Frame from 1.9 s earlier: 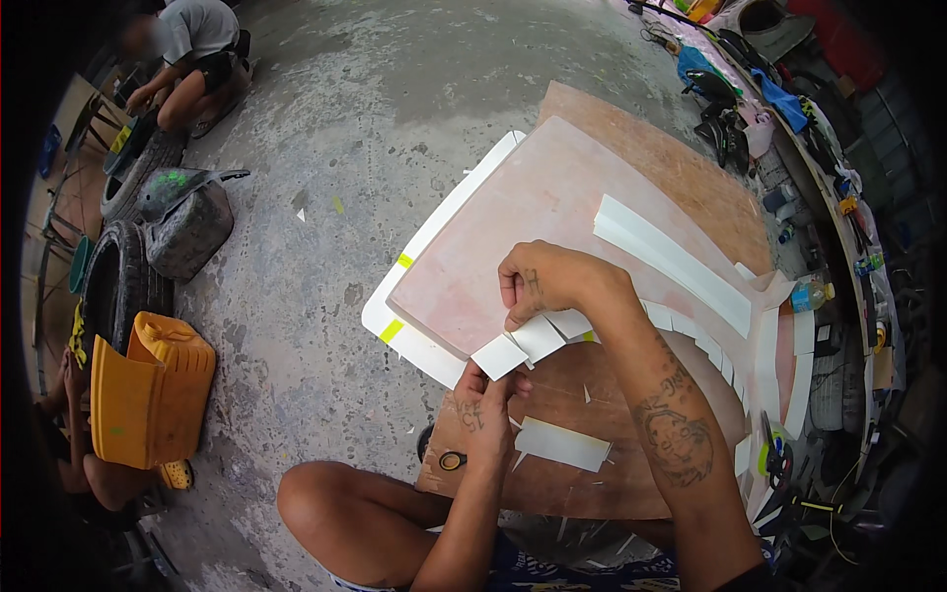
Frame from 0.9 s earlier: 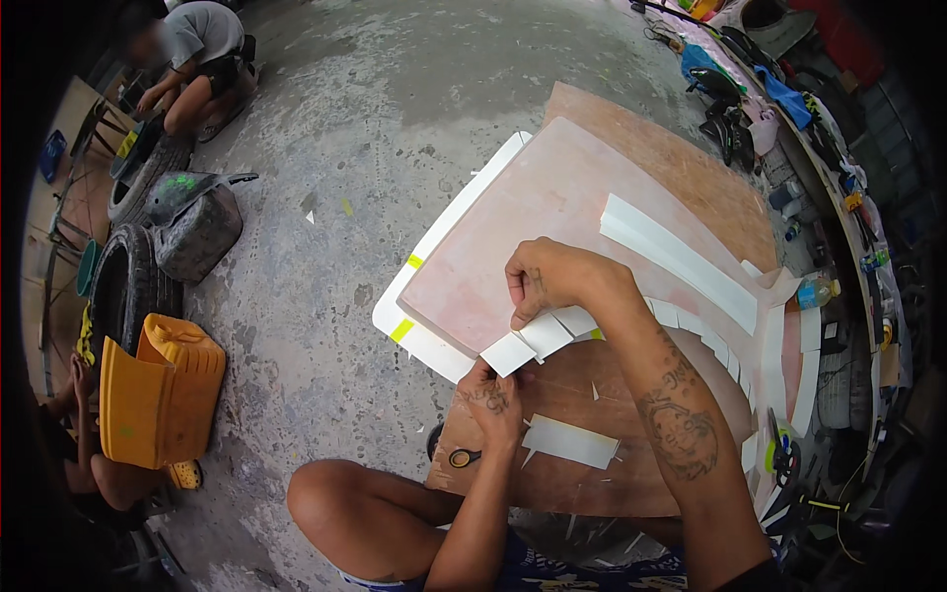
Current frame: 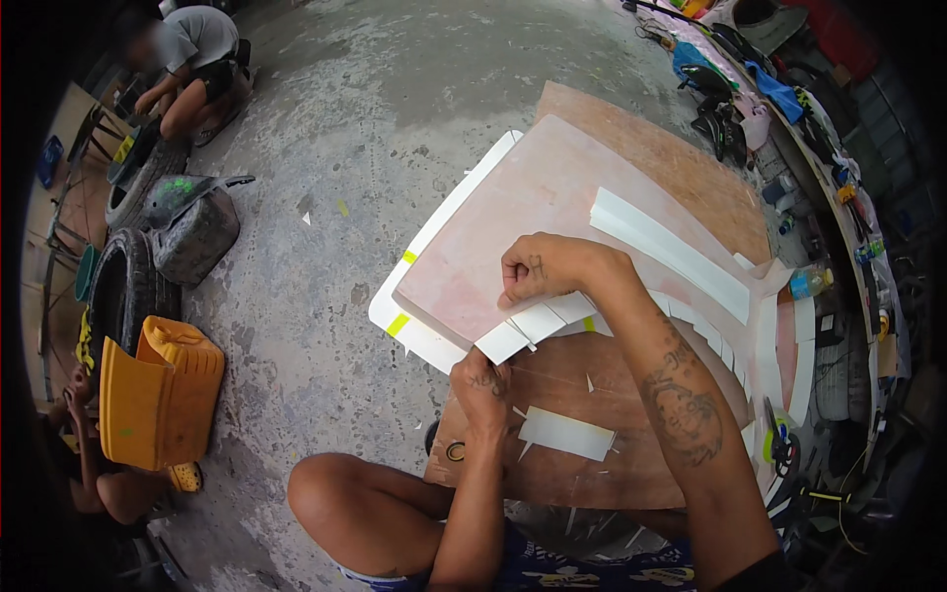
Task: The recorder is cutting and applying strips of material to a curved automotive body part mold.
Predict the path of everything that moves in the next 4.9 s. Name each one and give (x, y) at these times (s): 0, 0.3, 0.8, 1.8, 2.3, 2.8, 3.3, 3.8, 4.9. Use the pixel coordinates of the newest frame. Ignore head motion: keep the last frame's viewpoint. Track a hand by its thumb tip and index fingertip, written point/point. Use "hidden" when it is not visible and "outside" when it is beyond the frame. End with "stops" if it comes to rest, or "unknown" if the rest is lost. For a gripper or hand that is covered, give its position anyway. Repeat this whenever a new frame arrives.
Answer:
small black-and-yellow scissors: (454, 451) (454, 451) (454, 451) (454, 451) (454, 451) (454, 451) (454, 451) (454, 451) (488, 427)
left hand: (491, 345)/(499, 352) (521, 382)/(515, 385) (453, 275)/(445, 235) (497, 309)/(415, 237) (503, 316)/(415, 237) (503, 334)/(429, 231) unknown
right hand: (516, 309)/(526, 293) (570, 323)/(564, 317) (494, 322)/(496, 306) (498, 318)/(505, 303) (504, 319)/(507, 303) (526, 347)/(510, 321) (530, 313)/(515, 312) (522, 320)/(515, 327) (499, 311)/(507, 309)

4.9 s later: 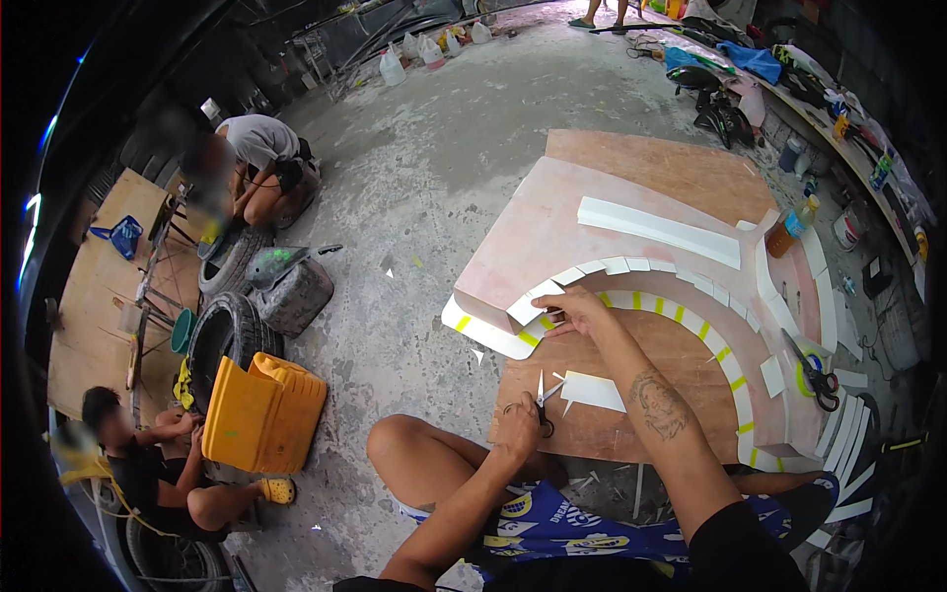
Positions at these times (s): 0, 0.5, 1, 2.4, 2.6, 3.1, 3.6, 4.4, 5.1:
small black-and-yellow scissors: (542, 404) (531, 392) (510, 368) (512, 332) (511, 334) (508, 361) (523, 352) (514, 337) (513, 331)
left hand: (538, 425)/(525, 406) (526, 420)/(514, 403) (503, 387)/(507, 370) (495, 345)/(509, 342) (495, 346)/(510, 343) (505, 368)/(509, 369) (503, 369)/(509, 365) (501, 356)/(510, 348) (504, 350)/(511, 345)
right hand: (530, 301)/(539, 302) (524, 303)/(532, 303) (524, 304)/(534, 304) (528, 305)/(535, 302) (528, 305)/(535, 302) (530, 305)/(537, 302) (553, 298)/(553, 303) (556, 304)/(557, 304) (562, 297)/(561, 298)

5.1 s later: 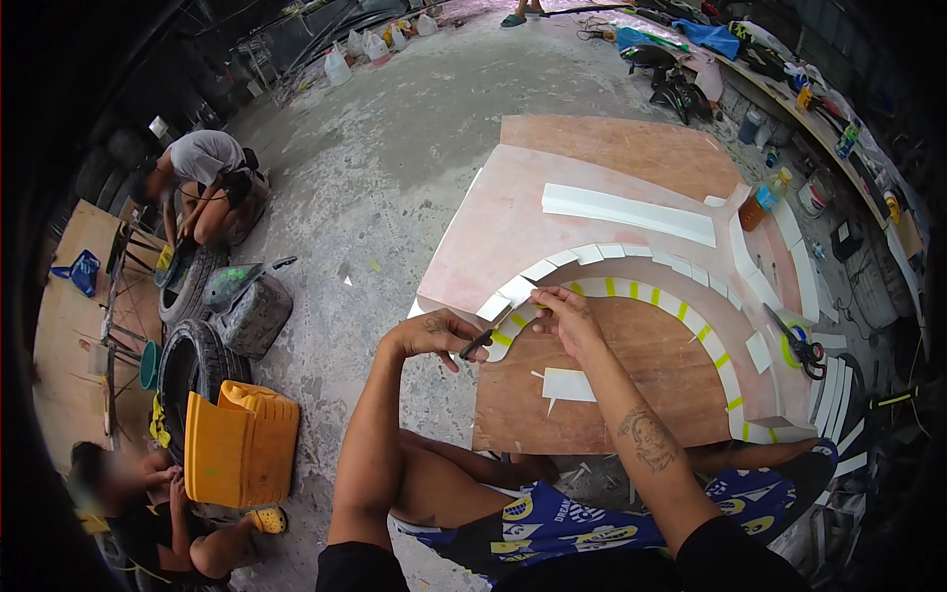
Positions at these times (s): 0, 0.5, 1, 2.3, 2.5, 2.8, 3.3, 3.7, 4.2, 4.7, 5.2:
small black-and-yellow scissors: (488, 333) (494, 330) (493, 327) (494, 329) (495, 329) (495, 329) (498, 329) (497, 329) (510, 388) (559, 422) (571, 422)
left hand: (481, 354)/(487, 347) (493, 350)/(493, 341) (489, 349)/(482, 334) (488, 349)/(490, 339) (488, 349)/(491, 340) (488, 348)/(491, 340) (494, 347)/(492, 343) (493, 345)/(490, 342) (506, 396)/(505, 381) (549, 422)/(555, 413) (446, 311)/(444, 320)
right hand: (537, 292)/(536, 293) (537, 295)/(536, 293) (537, 298)/(535, 296) (537, 301)/(536, 293) (535, 300)/(535, 293) (530, 301)/(532, 297) (527, 302)/(534, 297) (527, 305)/(541, 295) (586, 401)/(583, 394) (504, 293)/(503, 303) (499, 294)/(496, 296)

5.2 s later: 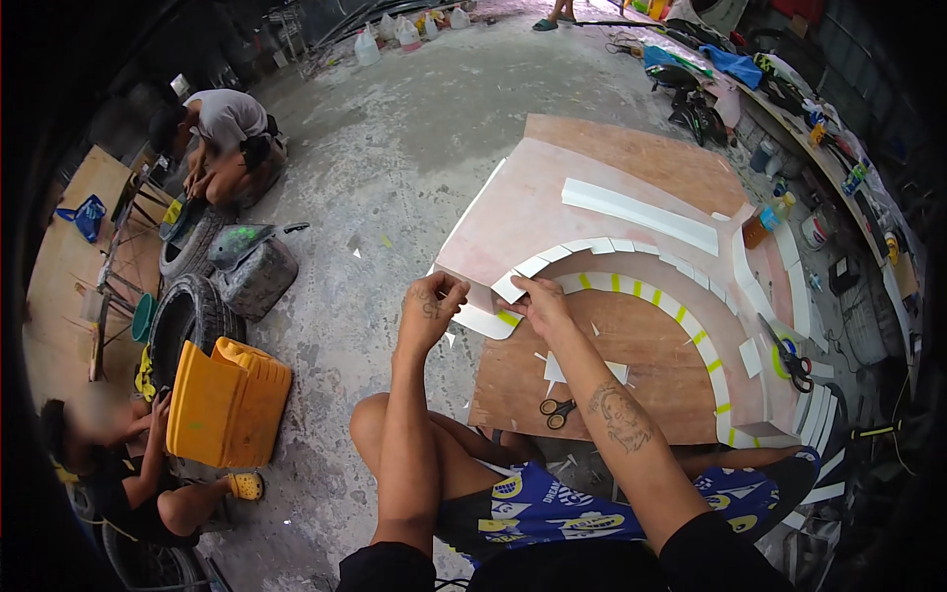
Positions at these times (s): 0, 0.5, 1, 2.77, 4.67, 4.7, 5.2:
wide rectangular white strip: (583, 370) (583, 370) (591, 369) hidden (430, 260) (428, 264) (441, 295)
pink fender mold: (614, 226) (614, 226) (614, 226) (614, 226) (655, 243) (650, 240) (641, 243)
left hand: (464, 282)/(460, 291) (474, 296)/(468, 300) (554, 376)/(551, 340) (333, 496)/(323, 500) (440, 228)/(450, 221) (441, 229)/(452, 221) (447, 288)/(459, 277)
right hand: (514, 275)/(510, 276) (561, 318)/(556, 319) (612, 389)/(619, 361) (740, 460)/(742, 458) (751, 431)/(767, 428) (752, 427)/(767, 424) (776, 396)/(787, 388)

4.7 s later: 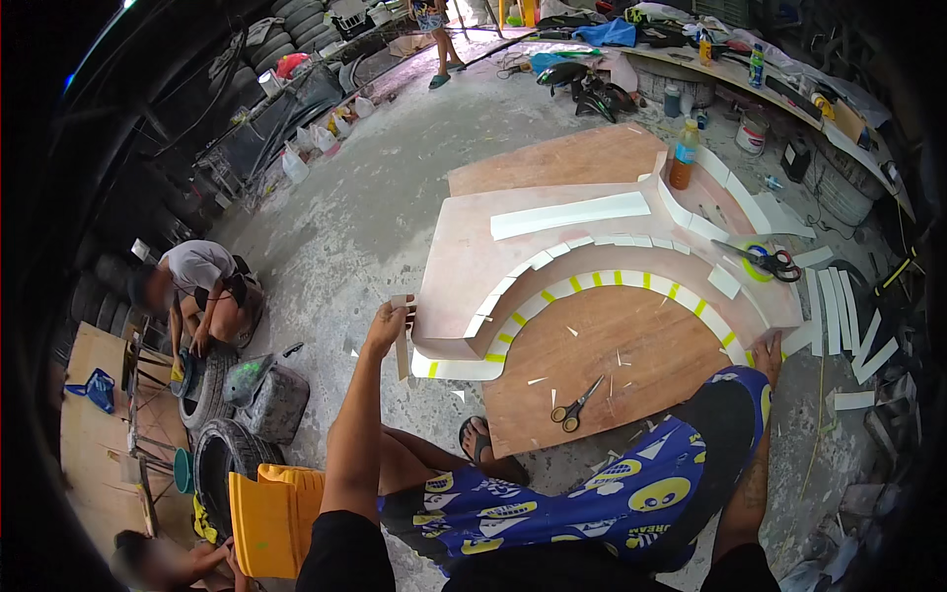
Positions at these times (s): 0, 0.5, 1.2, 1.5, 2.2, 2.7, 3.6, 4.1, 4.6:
wide rectangular white strip: (402, 340) (422, 360) (448, 424) (474, 437) (601, 437) (487, 416) (481, 413) (488, 409) (492, 405)
pink fender mold: (577, 232) (573, 239) (558, 249) stops
left hand: (402, 308)/(410, 297) (425, 352)/(432, 341) (421, 384)/(434, 366) (431, 417)/(438, 396) (573, 442)/(572, 423) (449, 418)/(442, 407) (444, 407)/(442, 399) (452, 405)/(445, 397) (456, 402)/(445, 392)
right hand: (760, 339)/(776, 327) (770, 299)/(778, 285) (545, 454)/(542, 416) (514, 449)/(511, 432) (619, 421)/(617, 425) (521, 398)/(515, 403) (526, 375)/(523, 380) (534, 369)/(526, 376) (534, 371)/(529, 379)

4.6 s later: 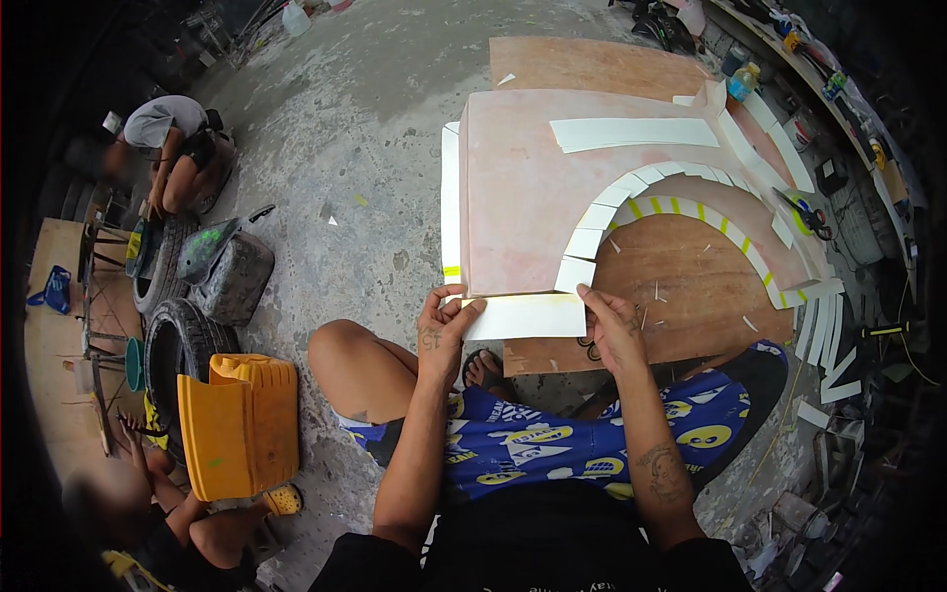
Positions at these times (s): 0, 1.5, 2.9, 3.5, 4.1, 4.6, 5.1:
left hand: (478, 304)/(464, 287) (465, 319)/(467, 304) (467, 313)/(467, 301) (469, 309)/(467, 299) (462, 311)/(457, 300) (465, 312)/(458, 300) (473, 314)/(466, 298)
right hand: (585, 288)/(573, 294) (574, 291)/(561, 295) (585, 302)/(574, 294) (584, 303)/(575, 295) (574, 305)/(565, 298) (577, 303)/(570, 294) (585, 309)/(583, 294)

